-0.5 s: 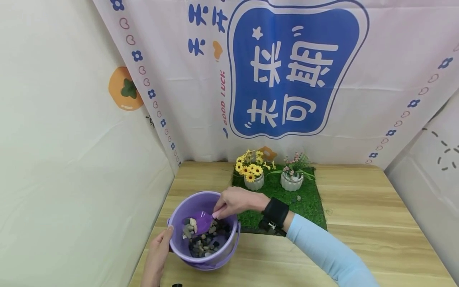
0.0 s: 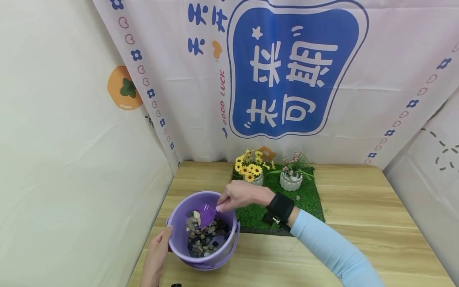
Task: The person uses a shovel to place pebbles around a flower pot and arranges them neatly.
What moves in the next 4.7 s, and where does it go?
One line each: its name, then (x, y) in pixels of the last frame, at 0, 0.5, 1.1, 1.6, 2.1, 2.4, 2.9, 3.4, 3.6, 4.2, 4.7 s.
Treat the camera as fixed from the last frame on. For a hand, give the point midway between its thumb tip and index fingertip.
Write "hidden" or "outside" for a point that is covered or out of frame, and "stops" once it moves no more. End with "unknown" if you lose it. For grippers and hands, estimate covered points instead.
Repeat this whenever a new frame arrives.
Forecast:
small purple shovel: (207, 214) (213, 207) (222, 202) (230, 199) (239, 197) (244, 195) (253, 192) (261, 194) (264, 195) (272, 197) (280, 198)
scoop of pebbles: (194, 220) (200, 212) (210, 206) (218, 201) (228, 200) (233, 196) (242, 193) (250, 195) (253, 196) (262, 197) (270, 196)
right hand: (212, 210) (219, 204) (228, 199) (237, 197) (246, 197) (251, 195) (260, 192) (267, 195) (270, 197) (279, 201) (285, 201)

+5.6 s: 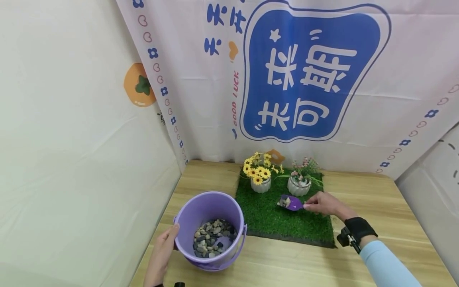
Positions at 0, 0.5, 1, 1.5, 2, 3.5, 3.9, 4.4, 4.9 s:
small purple shovel: (294, 203) (295, 202) (297, 201) (301, 202) (304, 204) (320, 207) (317, 203) (314, 200) (302, 198)
right hand: (298, 206) (298, 205) (301, 204) (305, 205) (309, 206) (328, 211) (326, 210) (323, 205) (314, 204)

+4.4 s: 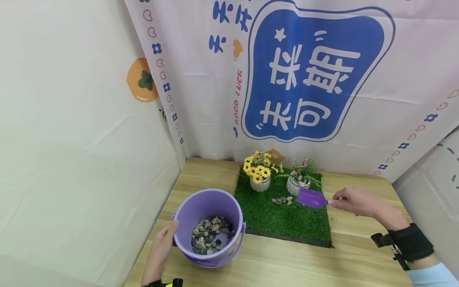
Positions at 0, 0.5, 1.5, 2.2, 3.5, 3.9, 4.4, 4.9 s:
small purple shovel: (313, 199) (301, 197) (255, 198) (235, 210) (223, 224) (220, 224) (214, 229) (220, 234)
right hand: (322, 204) (314, 203) (272, 198) (250, 204) (233, 212) (230, 213) (221, 219) (217, 221)

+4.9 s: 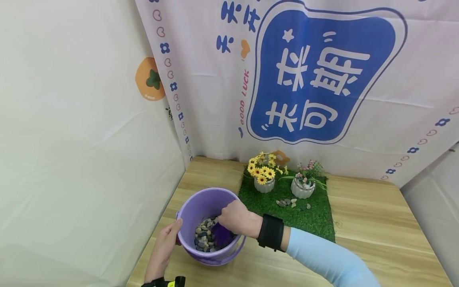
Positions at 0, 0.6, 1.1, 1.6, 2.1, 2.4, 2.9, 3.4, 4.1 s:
small purple shovel: (223, 234) (228, 235) (226, 232) (225, 233) (223, 234) (222, 233) (219, 235) (213, 237) (208, 232)
right hand: (221, 221) (216, 220) (219, 213) (220, 215) (221, 217) (221, 219) (220, 223) (217, 229) (212, 226)

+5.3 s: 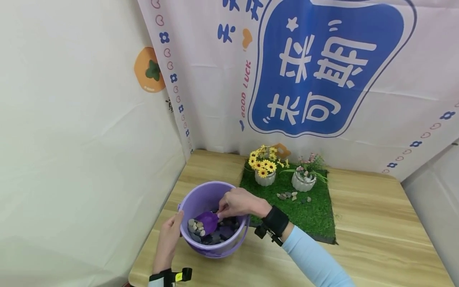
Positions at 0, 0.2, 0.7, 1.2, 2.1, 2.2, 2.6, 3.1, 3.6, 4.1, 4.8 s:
small purple shovel: (207, 222) (207, 222) (207, 221) (207, 220) (220, 207) (222, 206) (228, 200) (235, 193) (241, 189) (247, 185) (256, 183)
scoop of pebbles: (196, 227) (196, 227) (195, 225) (194, 224) (209, 209) (211, 208) (217, 203) (225, 195) (231, 189) (237, 185) (247, 183)
right hand: (213, 216) (214, 215) (215, 214) (215, 214) (228, 203) (230, 202) (236, 198) (244, 193) (251, 189) (256, 185) (265, 184)

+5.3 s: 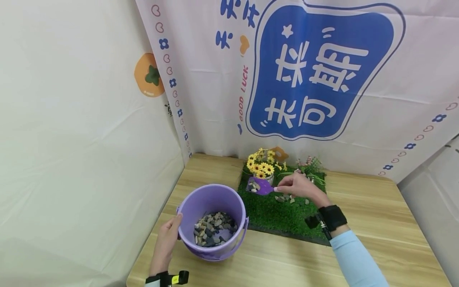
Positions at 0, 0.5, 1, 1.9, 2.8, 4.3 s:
small purple shovel: (263, 187) (268, 192) (272, 196) (278, 197) (285, 197) (291, 196)
scoop of pebbles: (253, 187) (259, 192) (263, 196) stops
right hand: (270, 190) (275, 195) (278, 197) (284, 198) (290, 199) (296, 196)

